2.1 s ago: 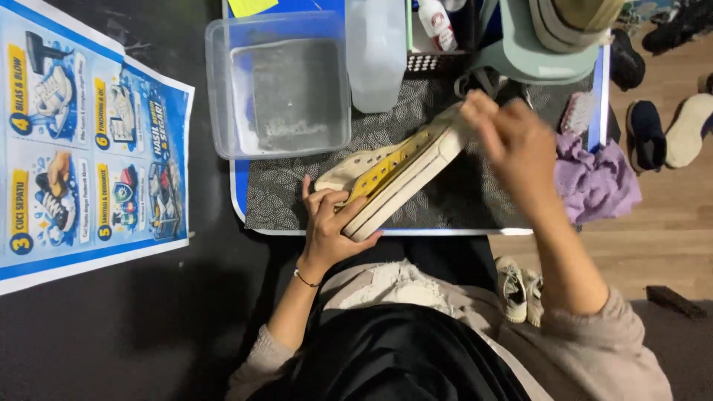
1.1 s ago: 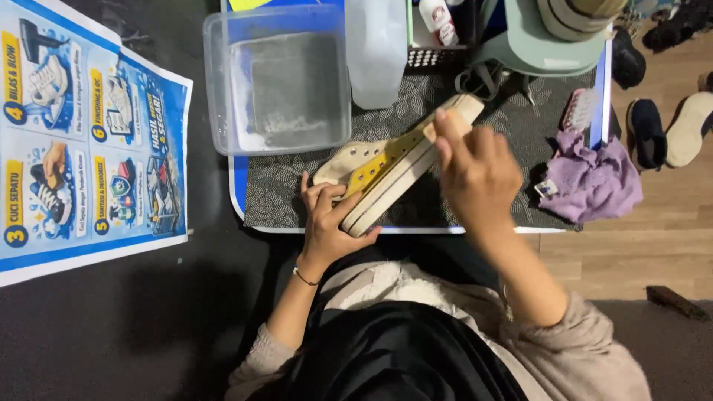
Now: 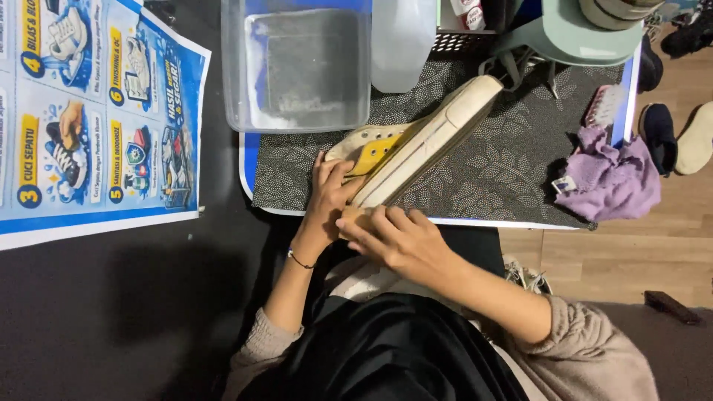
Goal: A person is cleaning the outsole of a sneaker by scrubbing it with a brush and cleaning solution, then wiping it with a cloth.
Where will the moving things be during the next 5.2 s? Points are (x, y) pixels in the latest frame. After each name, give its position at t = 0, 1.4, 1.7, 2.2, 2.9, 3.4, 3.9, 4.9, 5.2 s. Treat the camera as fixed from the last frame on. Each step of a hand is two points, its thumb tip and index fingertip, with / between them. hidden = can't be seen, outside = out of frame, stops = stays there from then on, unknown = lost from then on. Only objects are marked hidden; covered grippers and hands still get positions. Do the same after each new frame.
yellow and cream high-top sneaker: (409, 148) (406, 143) (415, 142) (417, 141) (420, 143) (421, 144) (427, 136) (412, 155) (412, 147)
wooden scrub brush: (354, 218) (476, 188) (501, 173) (520, 153) stops
purple cloth: (608, 178) (608, 178) (608, 178) (608, 178) (630, 180) (516, 194) (391, 183) (503, 62) (489, 81)
left hand: (372, 213)/(364, 180) (390, 220)/(366, 187) (394, 214)/(368, 185) (399, 214)/(371, 183) (400, 214)/(378, 175) (399, 213)/(371, 180) (394, 211)/(372, 185) (402, 214)/(385, 180) (402, 211)/(375, 185)
right hand: (361, 228)/(362, 213) (492, 179)/(472, 144) (518, 154)/(501, 141) (555, 156)/(589, 120) (647, 198)/(638, 163) (491, 198)/(521, 171) (402, 191)/(403, 190) (487, 74)/(509, 72) (483, 114)/(486, 116)

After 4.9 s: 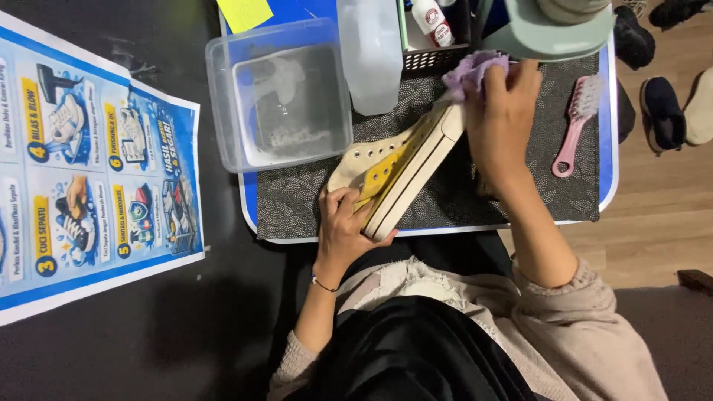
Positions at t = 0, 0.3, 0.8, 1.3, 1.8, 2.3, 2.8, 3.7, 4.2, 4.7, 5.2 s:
yellow and cream high-top sneaker: (401, 170) (400, 163) (411, 153) (406, 159) (410, 159) (410, 159) (418, 143) (402, 172) stops
wooden scrub brush: (501, 159) (501, 159) (501, 159) (501, 159) (501, 159) (530, 146) (289, 126) (286, 86) (277, 99) (281, 114) (259, 103)
purple cloth: (474, 74) (462, 93) (362, 224) (557, 195) (605, 147) stops
left hand: (398, 228)/(378, 197) (397, 225)/(369, 203) (372, 211)/(356, 198) (393, 228)/(373, 198) (391, 226)/(374, 195) (394, 224)/(373, 197) (389, 227)/(369, 198) (387, 230)/(369, 205) (388, 231)/(366, 208) (386, 229)/(369, 203) (390, 231)/(373, 193)
right hand: (460, 86)/(480, 82) (462, 125)/(464, 126) (371, 246)/(374, 246) (564, 200)/(580, 199) (522, 180)/(559, 180) (528, 168)/(555, 159) (339, 134)/(320, 115) (306, 108)/(306, 99) (301, 113)/(300, 102) (303, 123)/(302, 109) (282, 115)/(275, 89)

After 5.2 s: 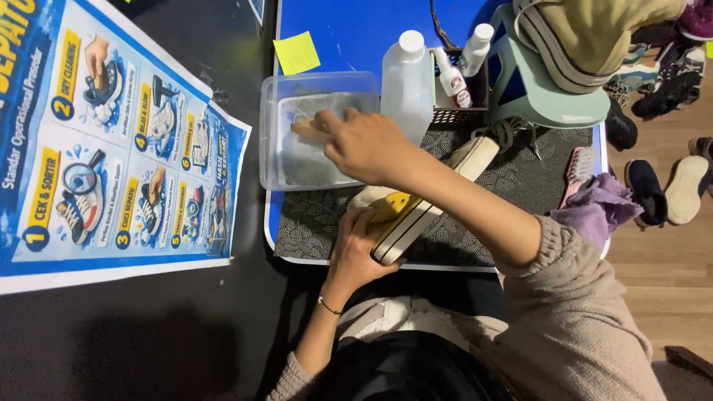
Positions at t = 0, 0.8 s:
wooden scrub brush: (313, 131) (331, 119)
right hand: (329, 144)/(324, 123) (347, 136)/(332, 103)

